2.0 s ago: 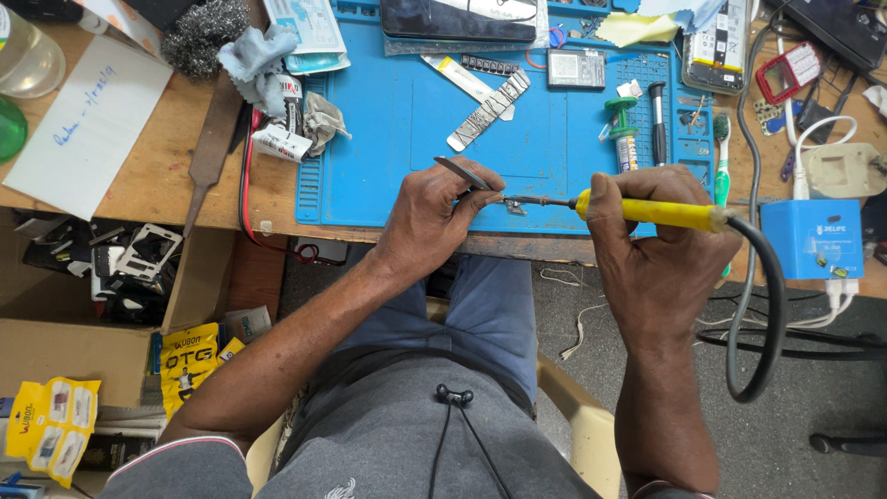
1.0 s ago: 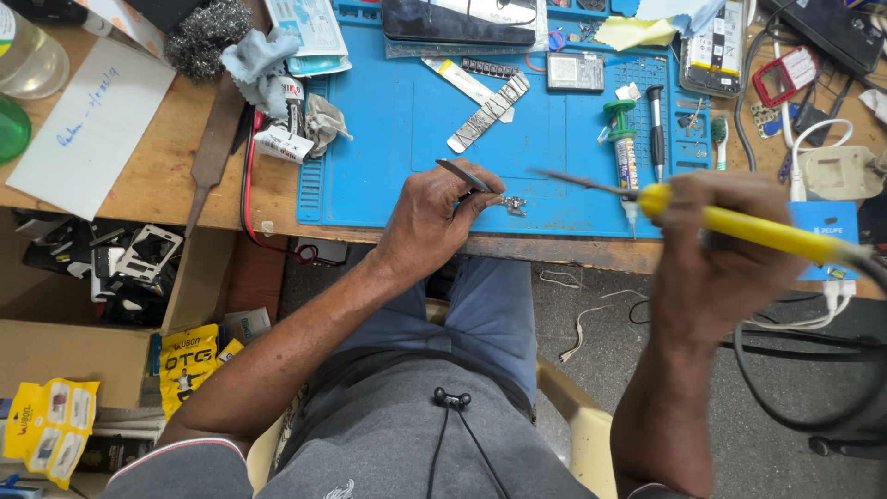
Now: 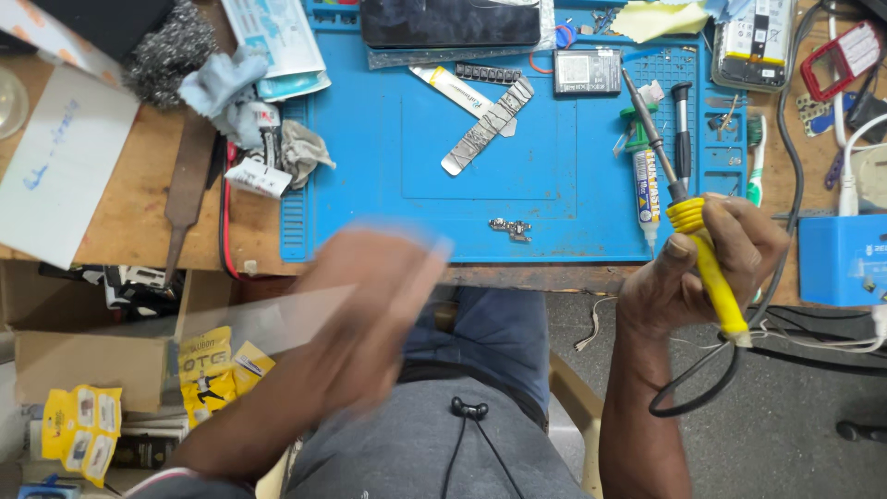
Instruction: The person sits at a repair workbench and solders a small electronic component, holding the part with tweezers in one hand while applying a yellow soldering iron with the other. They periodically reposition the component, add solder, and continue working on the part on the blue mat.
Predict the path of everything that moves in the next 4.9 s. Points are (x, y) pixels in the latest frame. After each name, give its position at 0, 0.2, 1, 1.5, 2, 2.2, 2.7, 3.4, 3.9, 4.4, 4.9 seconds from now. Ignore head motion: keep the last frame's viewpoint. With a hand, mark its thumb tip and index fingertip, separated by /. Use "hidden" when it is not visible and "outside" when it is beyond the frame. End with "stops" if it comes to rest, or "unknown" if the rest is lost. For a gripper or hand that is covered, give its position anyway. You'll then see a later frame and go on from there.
yellow soldering iron: (694, 236) (692, 226) (746, 267) (753, 275) (779, 307) (803, 352) (740, 332) (701, 307) (693, 298) (690, 305) (674, 325)
metal tweezers: (494, 232) (509, 232) (566, 232) (541, 250) (455, 180) (444, 165) (474, 209) (489, 216) (487, 213) stops
small circuit board: (510, 229) (510, 229) (516, 252) (518, 264) (508, 263) (508, 263) (506, 250) stops
left hand: (438, 274)/(441, 258) (373, 338)/(375, 331) (535, 245)/(517, 234) (506, 260)/(523, 240) (467, 223)/(482, 197) (479, 222)/(487, 203) (509, 239)/(510, 225) (515, 245)/(519, 234) stops
right hand: (676, 236)/(715, 208) (677, 228)/(714, 200) (733, 268)/(761, 236) (742, 278)/(765, 239) (774, 321)/(788, 281) (788, 363)/(816, 325) (727, 310)/(729, 308) (670, 279)/(679, 286) (660, 272)/(667, 281) (654, 276)/(659, 283) (641, 292)/(649, 300)

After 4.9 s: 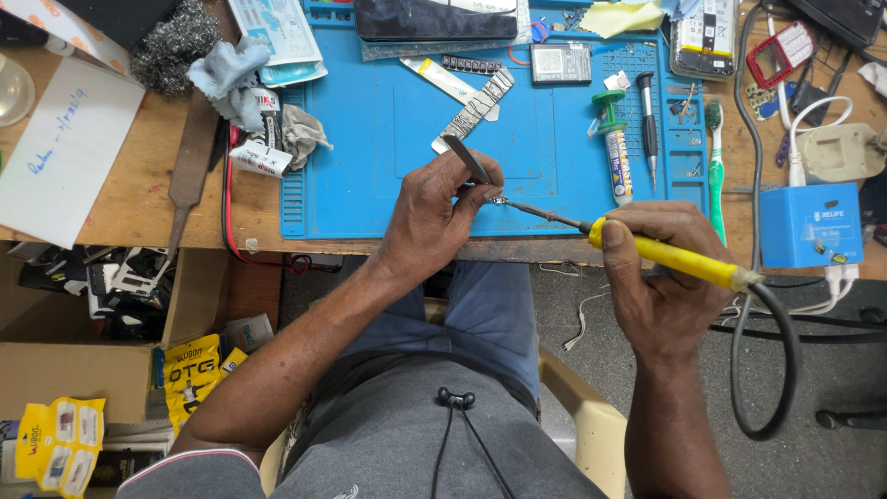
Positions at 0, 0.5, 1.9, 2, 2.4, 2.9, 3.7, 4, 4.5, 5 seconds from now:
yellow soldering iron: (640, 245) (647, 249) (644, 267) (649, 263) (639, 252) (644, 247) (693, 208) (604, 183) (588, 187) (586, 188)
metal tweezers: (470, 164) (465, 160) (463, 159) (464, 158) (462, 156) (462, 158) (347, 149) (315, 153) stops
left hand: (497, 190)/(499, 181) (494, 188)/(496, 181) (496, 188)/(495, 180) (495, 188)/(494, 180) (494, 188)/(493, 177) (494, 186)/(493, 176) (409, 144)/(398, 137) (378, 143)/(367, 136) stops
right hand: (611, 220)/(618, 228) (624, 227)/(631, 236) (626, 241)/(635, 247) (629, 237)/(638, 244) (616, 227)/(625, 234) (621, 224)/(628, 234) (681, 184)/(681, 192) (584, 161)/(591, 163) (566, 168)/(571, 172) (564, 167)/(569, 169)

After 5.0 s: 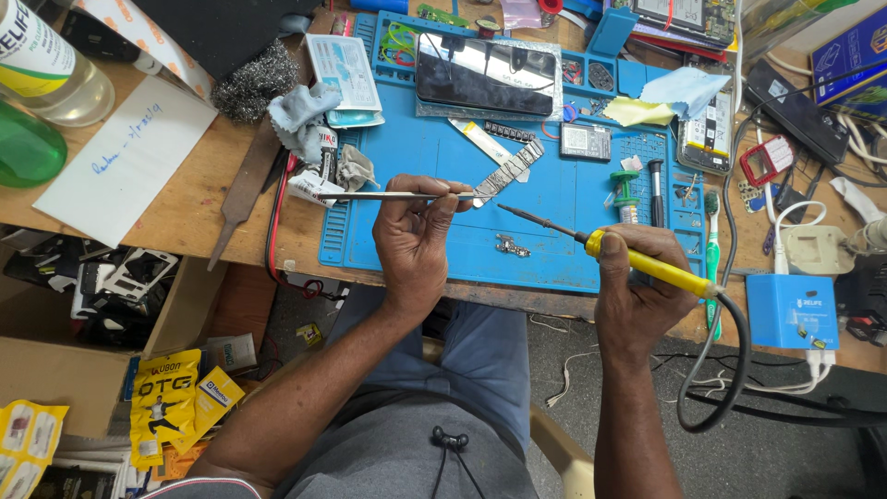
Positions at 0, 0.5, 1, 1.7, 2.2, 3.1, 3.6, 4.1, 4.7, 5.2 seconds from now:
yellow soldering iron: (626, 256) (673, 283) (694, 299) (681, 292) (677, 291) (676, 289) (677, 287) (672, 288) (662, 297) (666, 303)
metal tweezers: (398, 197) (453, 200) (512, 225) (515, 221) stops
left hand: (454, 200)/(445, 190) (494, 217)/(491, 207) (536, 246)/(539, 235) stops
right hand: (610, 237)/(612, 239) (663, 258)/(661, 270) (681, 276)/(679, 284) (665, 269)/(662, 277) (660, 267)/(657, 275) (660, 265)/(659, 275) (661, 262)/(659, 271) (656, 265)/(658, 275) (646, 274)/(648, 282) (650, 280)/(651, 289)

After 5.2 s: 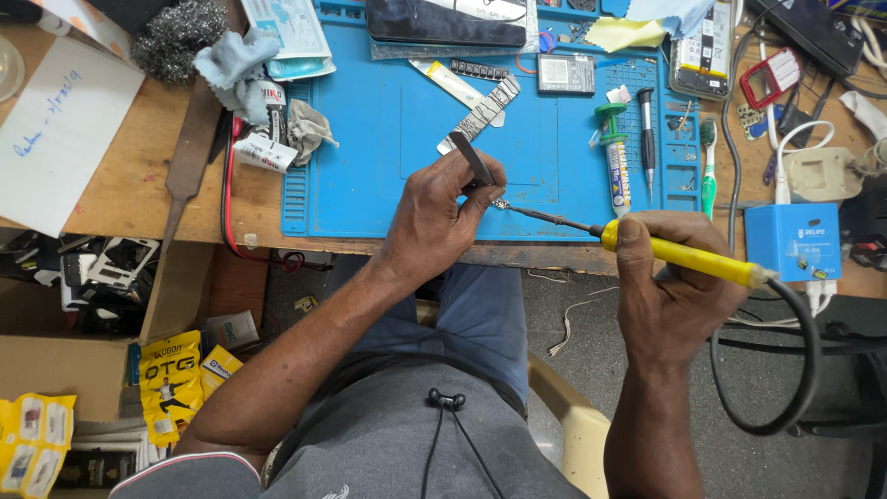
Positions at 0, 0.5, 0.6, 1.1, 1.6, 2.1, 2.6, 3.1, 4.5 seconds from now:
yellow soldering iron: (649, 247) (644, 247) (644, 248) (644, 251) (644, 251) (647, 251) (645, 252) (725, 290) (754, 318)
metal tweezers: (474, 164) (473, 163) (474, 163) (480, 171) (477, 169) (475, 166) (476, 167) (441, 135) (495, 187)
left hand: (500, 190)/(500, 181) (500, 191)/(500, 182) (501, 192)/(500, 184) (505, 197)/(505, 189) (502, 195)/(504, 186) (503, 194)/(503, 185) (503, 194)/(503, 186) (490, 172)/(495, 161) (490, 207)/(488, 187)
right hand: (631, 222)/(633, 233) (626, 224)/(628, 234) (625, 225)/(627, 236) (624, 225)/(626, 236) (629, 225)/(631, 236) (628, 226)/(631, 237) (628, 227)/(631, 237) (722, 263)/(714, 267) (753, 290)/(735, 298)

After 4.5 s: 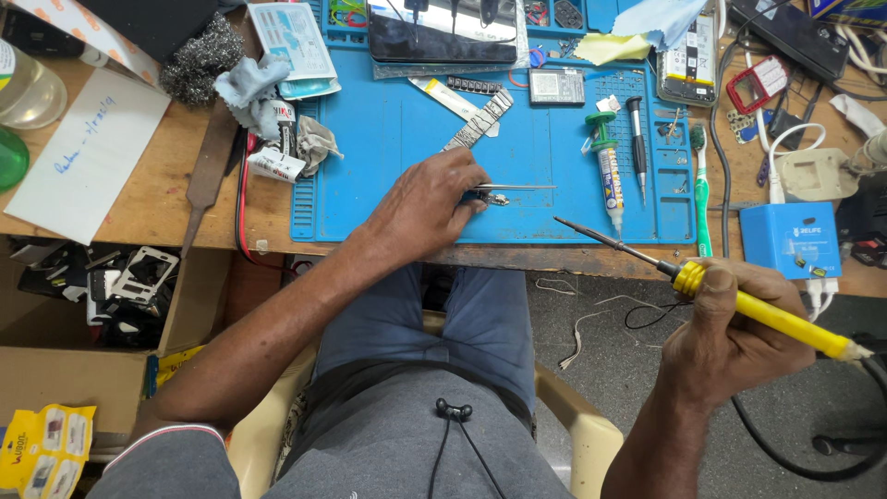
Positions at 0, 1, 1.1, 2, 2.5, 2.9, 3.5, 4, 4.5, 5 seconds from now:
yellow soldering iron: (728, 298) (653, 234) (649, 233) (632, 227) (627, 228) (627, 226) (633, 222) (660, 226) (646, 228) (647, 225)
metal tweezers: (485, 187) (482, 159) (484, 158) (482, 160) (479, 160) stops
left hand: (481, 206)/(478, 187) (511, 178)/(507, 170) (512, 177)/(507, 170) (511, 181)/(505, 173) stops
right hand: (724, 270)/(711, 281) (634, 212)/(638, 220) (630, 209)/(634, 217) (613, 206)/(618, 213) (606, 207)/(614, 214) (607, 206)/(614, 211) (614, 200)/(620, 208) (640, 201)/(644, 212) (627, 204)/(627, 214) (631, 201)/(629, 213)

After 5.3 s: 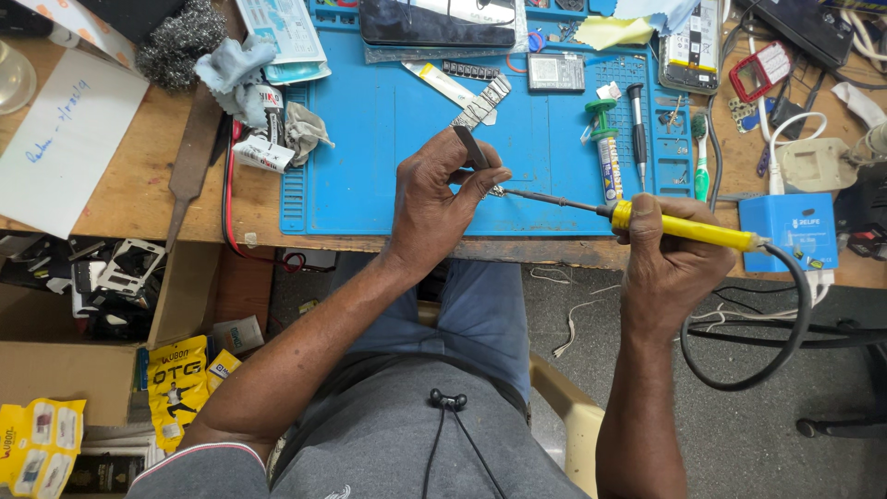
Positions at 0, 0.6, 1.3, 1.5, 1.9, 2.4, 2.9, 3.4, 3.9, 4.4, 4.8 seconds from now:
yellow soldering iron: (657, 223) (696, 235) (734, 268) (733, 270) (724, 267) (659, 211) (584, 169) (561, 172) (562, 178) (616, 196) (594, 196)
metal tweezers: (474, 152) (470, 148) (466, 166) (460, 181) (413, 125) (328, 124) (298, 118) (291, 120) (307, 128) (380, 137) (387, 140)
small circuit board: (495, 190) (492, 192) (468, 187) (466, 187) (460, 169) stops
patterned silver metal strip: (475, 109) (475, 109) (475, 109) (485, 105) (469, 121) (450, 117) stops
left hand: (509, 174)/(500, 167) (505, 166)/(497, 155) (469, 184)/(465, 163) (440, 177)/(488, 167) (458, 144)/(434, 132) (335, 99)/(349, 104) (364, 125)/(358, 115) (351, 121)/(347, 115) (372, 133)/(363, 127) (421, 156)/(408, 147) (427, 158)/(415, 149)
right hand: (643, 199)/(639, 208) (689, 211)/(677, 228) (730, 247)/(714, 254) (731, 251)/(718, 256) (718, 244)/(704, 254) (650, 188)/(643, 199) (563, 147)/(565, 161) (541, 153)/(546, 162) (542, 157)/(547, 165) (603, 170)/(604, 183) (578, 173)/(580, 182)

